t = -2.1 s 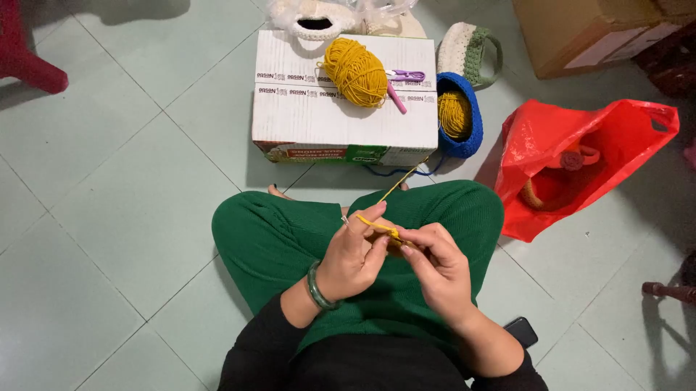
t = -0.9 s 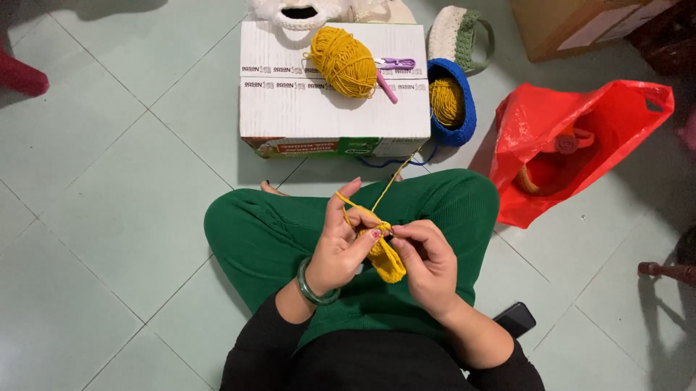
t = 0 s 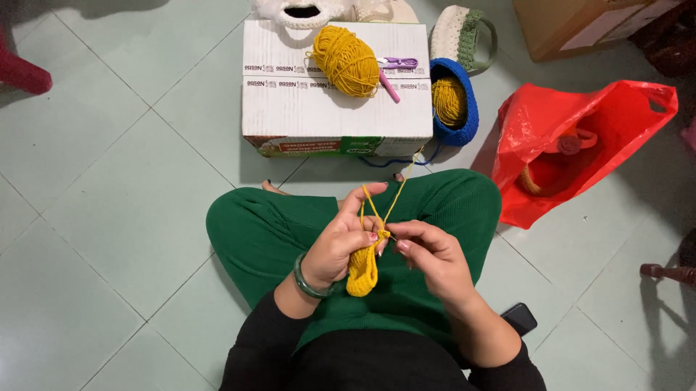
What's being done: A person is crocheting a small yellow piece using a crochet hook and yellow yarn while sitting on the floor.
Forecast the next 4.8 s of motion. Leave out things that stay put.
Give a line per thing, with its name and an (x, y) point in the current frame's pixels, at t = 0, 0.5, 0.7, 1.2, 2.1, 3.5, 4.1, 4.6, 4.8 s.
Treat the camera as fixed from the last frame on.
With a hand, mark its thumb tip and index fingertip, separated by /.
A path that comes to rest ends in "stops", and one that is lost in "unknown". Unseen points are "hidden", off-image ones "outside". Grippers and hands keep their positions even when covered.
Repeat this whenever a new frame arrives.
small yellow crocheted piece: (363, 269) (387, 239) (397, 221) (400, 278) (375, 267) (371, 277) (363, 275) (377, 249) (391, 222)
thin metal crochet hook: (394, 238) (400, 243) (403, 246) (409, 251) (391, 229) (393, 242) (395, 242) (400, 238) (403, 231)
left hand: (375, 237)/(378, 183) (400, 245)/(388, 189) (406, 237)/(395, 189) (401, 255)/(417, 205) (379, 230)/(369, 171) (370, 244)/(370, 178) (373, 237)/(382, 187) (385, 243)/(385, 191) (386, 239)/(381, 186)
right hand: (401, 245)/(391, 228) (411, 241)/(399, 226) (413, 239)/(402, 221) (419, 249)/(412, 243) (398, 238)/(396, 229) (406, 248)/(401, 244) (408, 243)/(403, 241) (411, 243)/(397, 228) (409, 237)/(397, 220)

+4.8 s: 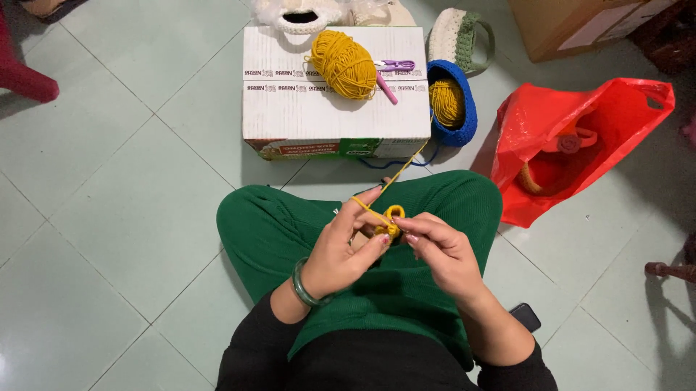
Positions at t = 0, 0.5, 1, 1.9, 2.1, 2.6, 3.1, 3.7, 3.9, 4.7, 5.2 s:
small yellow crocheted piece: (390, 223) (382, 228) (378, 253) (393, 236) (385, 246) (378, 210) (380, 211) (384, 209) (385, 213) (377, 254) (407, 254)
left hand: (385, 240)/(380, 187) (388, 243)/(372, 176) (381, 247)/(372, 179) (385, 246)/(364, 188) (383, 248)/(366, 190) (387, 235)/(370, 201) (384, 236)/(372, 205) (386, 227)/(345, 185) (386, 228)/(344, 186) (379, 242)/(366, 183) (388, 241)/(404, 237)
right hand: (409, 237)/(396, 221) (408, 239)/(395, 225) (408, 248)/(390, 240) (417, 240)/(396, 233) (419, 243)/(394, 238) (415, 241)/(392, 227) (405, 241)/(394, 229) (395, 235)/(387, 216) (394, 237)/(387, 218) (404, 246)/(391, 230) (404, 237)/(393, 223)

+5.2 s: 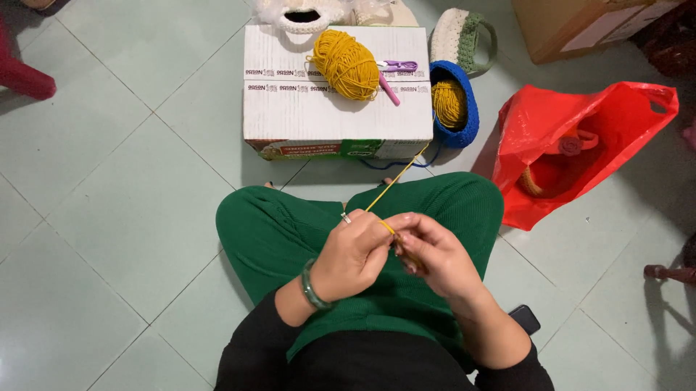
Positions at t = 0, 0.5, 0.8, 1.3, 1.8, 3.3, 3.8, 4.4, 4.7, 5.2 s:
small yellow crocheted piece: (408, 254) (370, 267) (369, 270) (379, 250) (389, 232) (371, 218) (370, 216) (378, 219) (376, 221) (379, 226)
left hand: (389, 241)/(406, 237) (377, 236)/(374, 186) (376, 239)/(379, 188) (385, 247)/(388, 195) (399, 252)/(385, 191) (388, 229)/(388, 215) (386, 227)/(380, 206) (392, 230)/(370, 192) (390, 235)/(364, 190) (389, 240)/(375, 193)

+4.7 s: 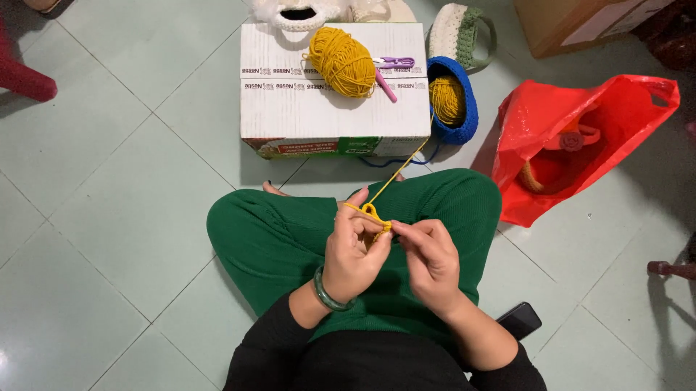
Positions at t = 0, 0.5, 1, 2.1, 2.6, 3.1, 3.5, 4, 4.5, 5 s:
small yellow crocheted piece: (375, 220) (378, 225) (388, 248) (390, 230) (379, 242) (376, 239) (388, 245) (415, 245) (386, 269) (381, 269)
thin metal crochet hook: (398, 226) (399, 233) (400, 241) hidden hidden (409, 235) (409, 238) (413, 231) (416, 237) (409, 238)
left hand: (390, 235)/(363, 189) (388, 240)/(374, 193) (389, 249)/(396, 203) (390, 237)/(405, 206) (389, 242)/(401, 203) (383, 237)/(394, 197) (395, 244)/(401, 201) (401, 232)/(415, 213) (395, 242)/(401, 202) (389, 242)/(401, 206)
right hand: (403, 238)/(394, 223) (416, 242)/(395, 227) (414, 249)/(399, 235) (422, 242)/(399, 229) (421, 242)/(397, 232) (417, 241)/(390, 228) (417, 241)/(404, 229) (416, 234)/(417, 220) (413, 241)/(415, 236) (416, 245)/(417, 239)

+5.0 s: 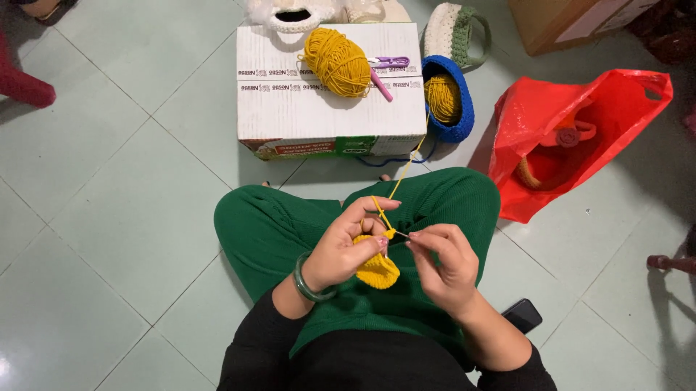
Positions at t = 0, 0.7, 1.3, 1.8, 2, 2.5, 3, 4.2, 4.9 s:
small yellow crocheted piece: (376, 266) (400, 221) (392, 237) (372, 217) (368, 213) (379, 218) (399, 231) (381, 255) (376, 237)
thin metal crochet hook: (403, 235) (408, 239) (401, 238) (400, 231) (400, 228) (399, 220) (408, 230) hidden hidden
left hand: (383, 239)/(394, 202) (399, 243)/(401, 195) (396, 248)/(399, 204) (388, 231)/(394, 204) (388, 223)/(393, 218) (392, 224)/(391, 220) (400, 236)/(395, 200) (394, 242)/(388, 193) (393, 234)/(382, 195)
right hand: (411, 241)/(411, 235) (415, 240)/(401, 226) (418, 246)/(403, 237) (417, 238)/(397, 228) (416, 237)/(396, 224) (411, 234)/(400, 219) (414, 234)/(404, 223) (416, 243)/(404, 235) (426, 236)/(400, 227)

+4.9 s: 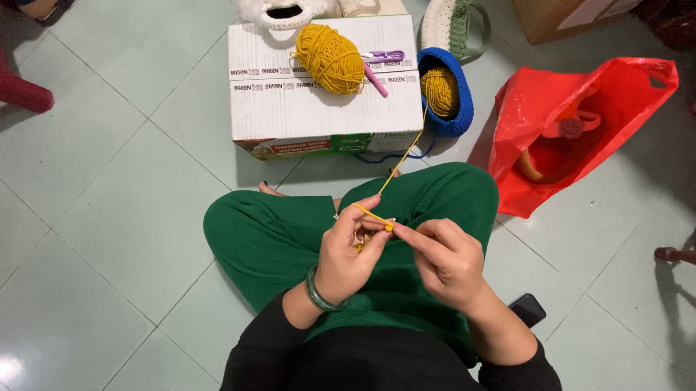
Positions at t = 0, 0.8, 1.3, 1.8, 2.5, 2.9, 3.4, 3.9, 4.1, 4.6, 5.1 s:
small yellow crocheted piece: (371, 237) (388, 224) (385, 238) (377, 247) (379, 260) (384, 262) (381, 268) (369, 269) (363, 267) (381, 272) (392, 260)
thin metal crochet hook: hidden hidden hidden hidden (395, 237) (402, 241) (411, 233) (405, 233) (403, 235) (410, 236) (407, 239)
left hand: (389, 234)/(376, 194) (389, 230)/(383, 204) (387, 231)/(369, 186) (381, 237)/(370, 187) (380, 244)/(388, 204) (386, 248)/(403, 214) (390, 239)/(408, 204) (387, 241)/(403, 208) (380, 241)/(400, 217) (393, 251)/(407, 219) (395, 248)/(405, 216)
right hand: (421, 236)/(395, 226) (406, 236)/(395, 226) (399, 237)/(392, 224) (405, 235)/(388, 222) (408, 245)/(394, 235) (412, 246)/(397, 236) (412, 238)/(414, 226) (414, 236)/(410, 231) (415, 238)/(411, 234) (421, 242)/(411, 228) (417, 242)/(403, 234)

